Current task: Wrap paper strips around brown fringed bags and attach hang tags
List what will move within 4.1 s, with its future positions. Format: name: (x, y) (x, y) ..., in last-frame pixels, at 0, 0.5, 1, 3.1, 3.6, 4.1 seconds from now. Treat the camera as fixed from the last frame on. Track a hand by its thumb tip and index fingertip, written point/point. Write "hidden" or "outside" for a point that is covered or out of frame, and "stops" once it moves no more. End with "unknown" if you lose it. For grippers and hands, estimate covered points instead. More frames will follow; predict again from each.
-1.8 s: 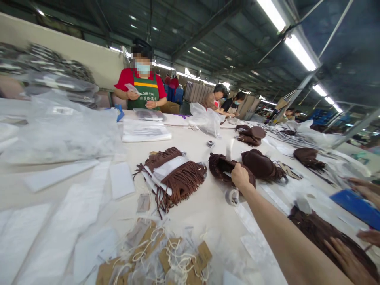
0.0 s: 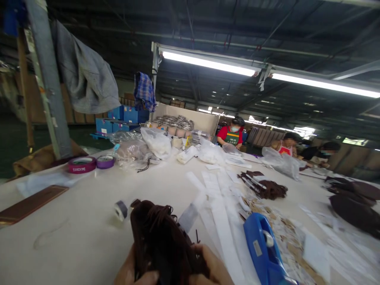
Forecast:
brown fringed bag with wrapped straps: (163, 247) (173, 242) (166, 267) hidden (168, 276) (168, 263)
right hand: (193, 272)/(186, 255) (177, 220)/(167, 208) (208, 215)/(207, 216) (196, 255)/(195, 220) (219, 265)/(216, 276) (229, 220)/(225, 222)

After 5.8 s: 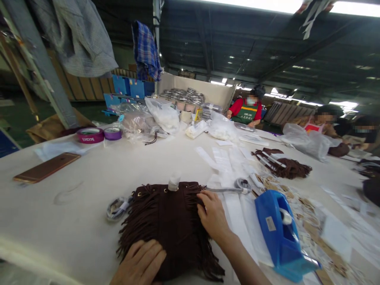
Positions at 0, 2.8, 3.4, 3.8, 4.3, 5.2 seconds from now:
brown fringed bag with wrapped straps: (169, 230) (149, 224) (153, 226) (153, 226) (157, 222) (157, 222)
left hand: (160, 271)/(167, 255) (146, 259)/(161, 242) (121, 234)/(138, 209) (125, 233)/(132, 221) (130, 219)/(137, 208) (126, 226)/(124, 214)
right hand: (198, 206)/(193, 198) (163, 225)/(167, 220) (208, 223)/(201, 216) (180, 237)/(187, 232) (182, 238)/(194, 240) (186, 239)/(188, 228)

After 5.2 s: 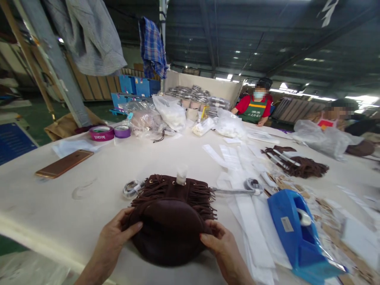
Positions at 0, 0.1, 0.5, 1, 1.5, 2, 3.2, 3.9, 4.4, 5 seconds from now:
brown fringed bag with wrapped straps: (171, 219) (170, 219) (168, 219) (169, 215) (171, 218) (172, 213) (176, 208) (175, 204) stops
left hand: (142, 222)/(138, 210) (142, 219)/(140, 211) (139, 222)/(132, 219) unknown
right hand: (201, 237)/(202, 226) (204, 237)/(204, 226) (204, 232)/(207, 232) (204, 234)/(208, 239) (206, 238)/(207, 239) (209, 238)/(196, 219) (206, 231)/(207, 228) (203, 219)/(196, 216) (204, 219)/(197, 220) (202, 218)/(195, 215)

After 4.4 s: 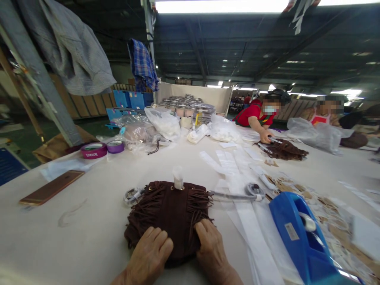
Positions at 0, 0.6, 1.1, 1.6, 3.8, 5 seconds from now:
brown fringed bag with wrapped straps: (169, 222) (169, 221) (171, 219) (170, 218) (173, 229) (171, 239)
left hand: (164, 239)/(170, 248) (164, 238)/(173, 243) (160, 234)/(165, 236) (155, 232)/(162, 231) (175, 264)/(180, 254) (175, 244)/(176, 223)
right hand: (202, 235)/(194, 237) (199, 234)/(191, 231) (199, 235)/(191, 228) (179, 252)/(169, 233) (184, 273)/(175, 256) (220, 222)/(218, 216)

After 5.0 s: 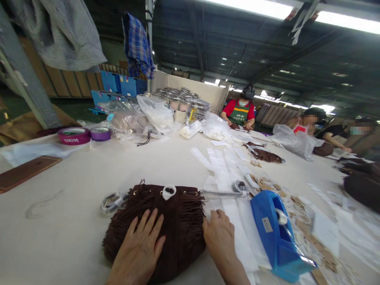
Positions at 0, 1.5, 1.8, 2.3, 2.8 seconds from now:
left hand: (161, 236)/(163, 216) (158, 236)/(163, 216) (159, 237)/(163, 217) (159, 236)/(164, 215) (149, 188)/(150, 184)
right hand: (207, 215)/(205, 210) (209, 235)/(213, 240) (197, 243)/(198, 246) (191, 248)/(189, 232) (155, 250)/(159, 226)

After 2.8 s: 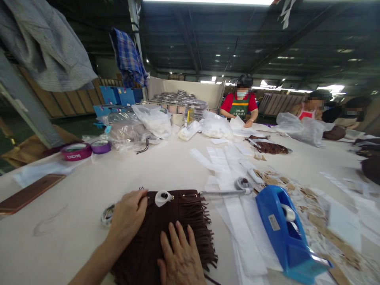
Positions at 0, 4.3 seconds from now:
brown fringed bag with wrapped straps: (160, 237) (173, 209)
left hand: (146, 197)/(148, 193) (191, 199)/(187, 207)
right hand: (157, 260)/(160, 235) (184, 180)/(181, 184)

